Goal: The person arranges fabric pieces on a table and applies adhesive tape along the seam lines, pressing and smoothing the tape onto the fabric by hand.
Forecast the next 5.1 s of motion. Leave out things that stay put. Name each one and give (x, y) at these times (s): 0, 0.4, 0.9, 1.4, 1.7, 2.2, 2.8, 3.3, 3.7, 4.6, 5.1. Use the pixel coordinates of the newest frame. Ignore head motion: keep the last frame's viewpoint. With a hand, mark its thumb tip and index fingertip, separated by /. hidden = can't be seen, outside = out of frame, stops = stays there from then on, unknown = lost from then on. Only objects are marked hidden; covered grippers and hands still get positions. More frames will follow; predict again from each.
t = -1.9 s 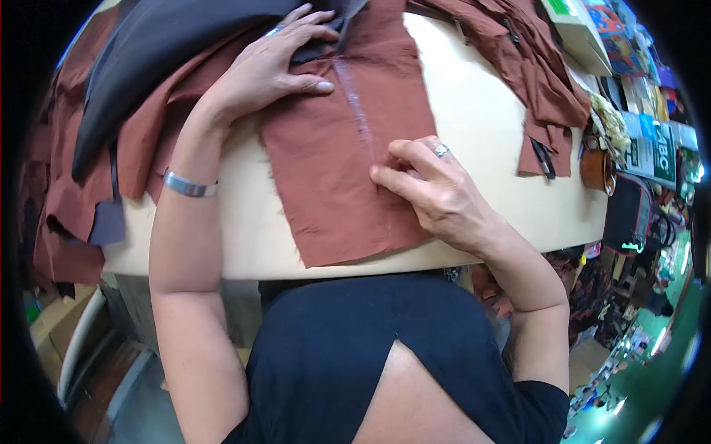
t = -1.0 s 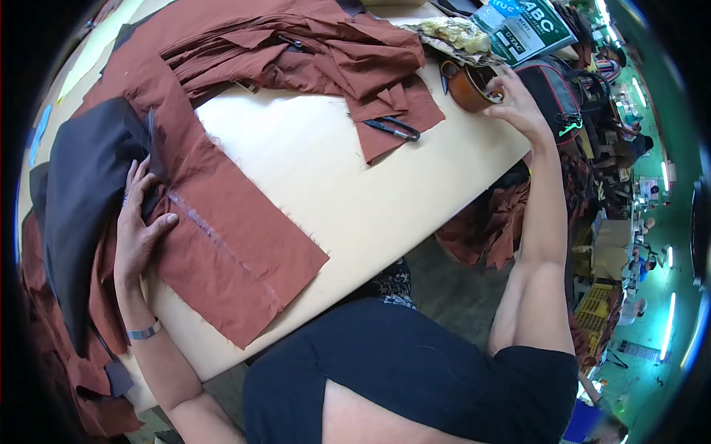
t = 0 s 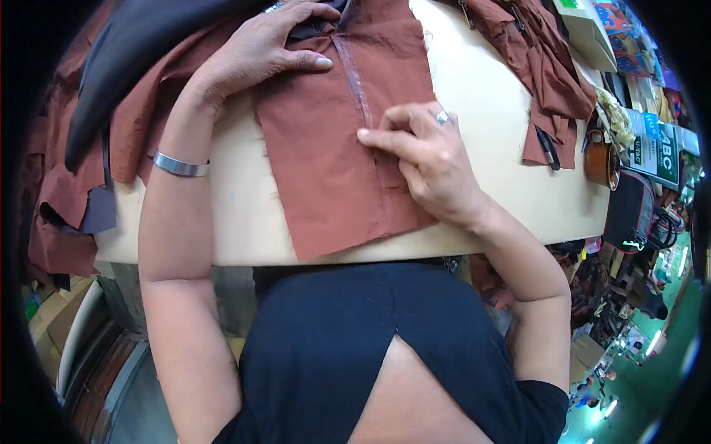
rust-brown fabric piece with seam: (347, 139) (355, 141) (364, 139) (361, 136) (361, 138) (361, 133) (345, 131) (346, 138) (345, 138) (357, 138) (347, 135)
dark grey lining fabric: (139, 44) (136, 53) (161, 21) outside outside (169, 18) (130, 54) (132, 58) (122, 62) outside outside
left hand: (324, 70)/(327, 17) (323, 73)/(327, 17) (325, 61)/(326, 18) (312, 59)/(320, 16) (306, 61)/(298, 43) (305, 45)/(294, 32) (290, 28)/(288, 15) (290, 35)/(291, 15) (289, 35)/(291, 17) (286, 31)/(284, 23) (291, 48)/(283, 18)
right hand: (398, 148)/(369, 137) (405, 242)/(381, 230) (430, 240)/(409, 228) (594, 189)/(609, 168) (602, 191)/(613, 173) (481, 79)/(462, 55) (358, 53)/(330, 30) (362, 71)/(339, 60) (373, 90)/(333, 77) (601, 161)/(614, 144) (590, 184)/(604, 168)

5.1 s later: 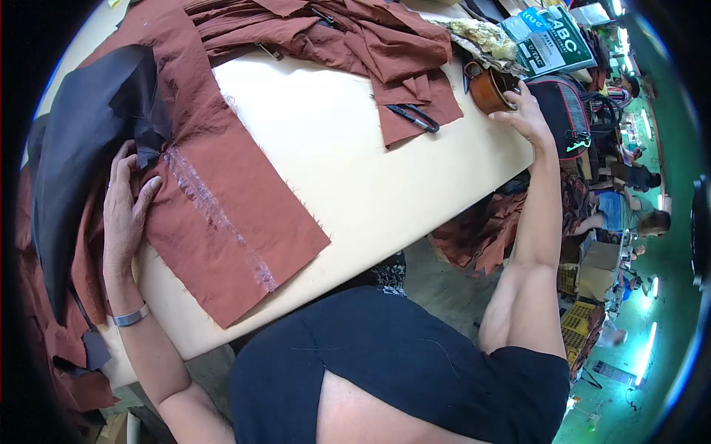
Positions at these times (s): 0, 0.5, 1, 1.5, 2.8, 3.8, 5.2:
rust-brown fabric piece with seam: (228, 216) (228, 218) (213, 227) (210, 231) (213, 222) (203, 249) (78, 134)
dark grey lining fabric: (83, 144) (69, 192) (57, 261) (59, 270) (52, 212) (44, 189) hidden
left hand: (152, 176)/(137, 154) (156, 176)/(138, 159) (152, 181)/(137, 168) (156, 182)/(138, 167) (158, 178)/(138, 161) (144, 177)/(143, 148) (130, 179)/(123, 170)
right hand: (494, 118)/(503, 93) (445, 98)/(432, 78) (229, 206)/(203, 210) (293, 295)/(269, 297) (225, 194)/(206, 207) (168, 46)/(137, 22) unknown

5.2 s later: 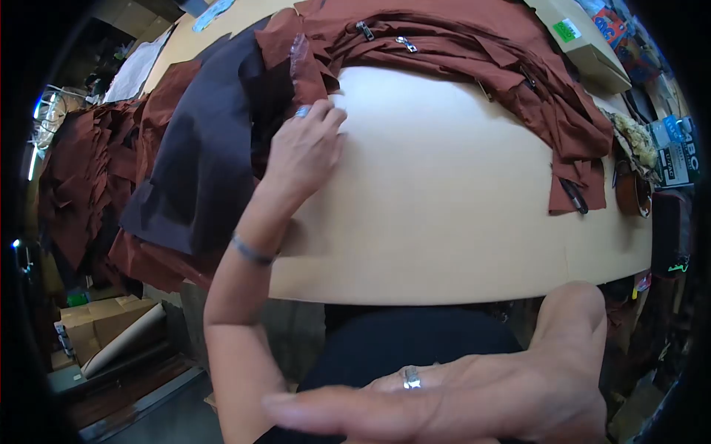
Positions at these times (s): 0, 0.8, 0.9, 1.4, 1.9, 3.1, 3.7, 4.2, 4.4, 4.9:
rust-brown fabric piece with seam: (302, 67) (329, 114) (315, 125) (382, 132) (434, 79) (399, 188) (431, 198) (444, 193) stops
dark grey lining fabric: (206, 155) (206, 155) (206, 155) (249, 149) (226, 106) (239, 129) (266, 120) stops
left hand: (343, 132)/(338, 121) (259, 124)/(265, 114) (270, 118)/(276, 113) (317, 190)/(322, 158) (298, 106)/(308, 83) (293, 109)/(284, 92) (418, 198)/(430, 182) (438, 196)/(440, 179) stops
right hand: outside/(347, 324) (335, 145)/(358, 30) (316, 133)/(315, 34) (446, 74)/(416, 9) (544, 93)/(516, 29) (434, 146)/(415, 108) (459, 154)/(450, 114) (506, 136)/(494, 101) (607, 128)/(635, 97) (641, 145)/(668, 127)

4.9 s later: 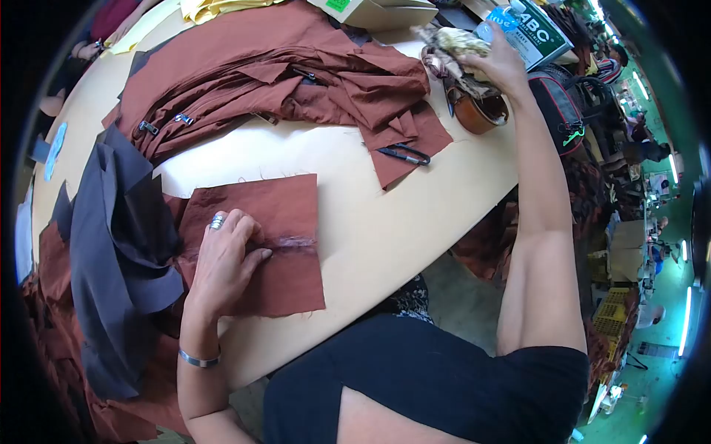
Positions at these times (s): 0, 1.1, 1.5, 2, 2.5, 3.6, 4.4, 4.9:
rust-brown fabric piece with seam: (267, 242) (270, 248) (268, 251) (264, 258) (260, 256) (260, 252) (266, 249) (268, 249)
crumpled glue-crusted rag: (458, 50) (494, 93) stops
left hand: (263, 252)/(253, 237) (262, 257)/(256, 234) (252, 263)/(256, 244) (254, 258)/(249, 244) (256, 265)/(252, 232) (258, 251)/(257, 240) (261, 259)/(261, 246) (255, 255)/(257, 244)
right hand: (464, 58)/(490, 21) (249, 200)/(231, 159) (253, 193)/(222, 167) (252, 195)/(221, 173) (251, 189)/(219, 171) stops

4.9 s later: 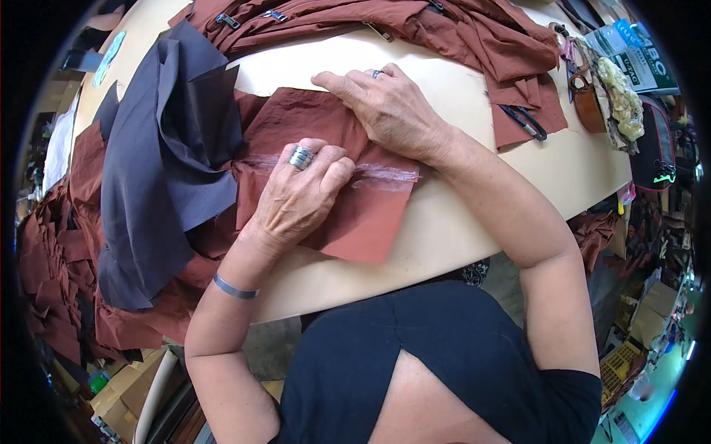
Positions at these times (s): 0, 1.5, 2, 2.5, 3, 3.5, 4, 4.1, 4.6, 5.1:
rust-brown fabric piece with seam: (355, 175) (362, 182) (357, 179) (361, 186) (360, 189) (356, 183) (358, 184) stops
left hand: (335, 178)/(344, 165) (349, 182)/(358, 171) (344, 185)/(349, 171) (360, 181)/(367, 176) (370, 184)/(376, 181) (373, 189)/(382, 181) (382, 186)/(396, 187) (378, 187)/(401, 190) (359, 189)/(377, 172) (343, 188)/(357, 179)
right hand: (349, 101)/(313, 76) (346, 102)/(320, 81) (350, 106)/(325, 82) (359, 109)/(333, 90) (352, 121)/(327, 96) (355, 121)/(330, 97) (356, 124)/(330, 99) (355, 124)/(329, 100) (357, 118)/(334, 101) (359, 117)/(328, 99)

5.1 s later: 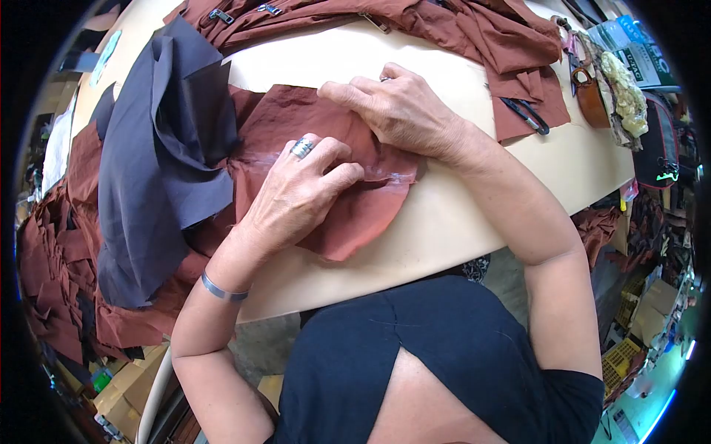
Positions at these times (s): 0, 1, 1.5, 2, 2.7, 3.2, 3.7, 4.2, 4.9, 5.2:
rust-brown fabric piece with seam: (355, 183) (353, 184) (352, 173) (337, 171) (340, 177) (335, 177) (333, 180) (331, 181) stops
left hand: (339, 183)/(354, 173) (324, 181)/(332, 164) (323, 180)/(325, 170) (301, 174)/(312, 159) (299, 188)/(305, 175) (292, 175)/(299, 163) (281, 181)/(292, 167) (273, 175)/(281, 165) (263, 174)/(271, 164) (259, 174)/(266, 162)
right hand: (355, 110)/(323, 92) (358, 109)/(328, 94) (361, 107)/(326, 91) (358, 102)/(332, 86) (353, 104)/(326, 74) (330, 114)/(296, 94) (341, 116)/(307, 100) stops

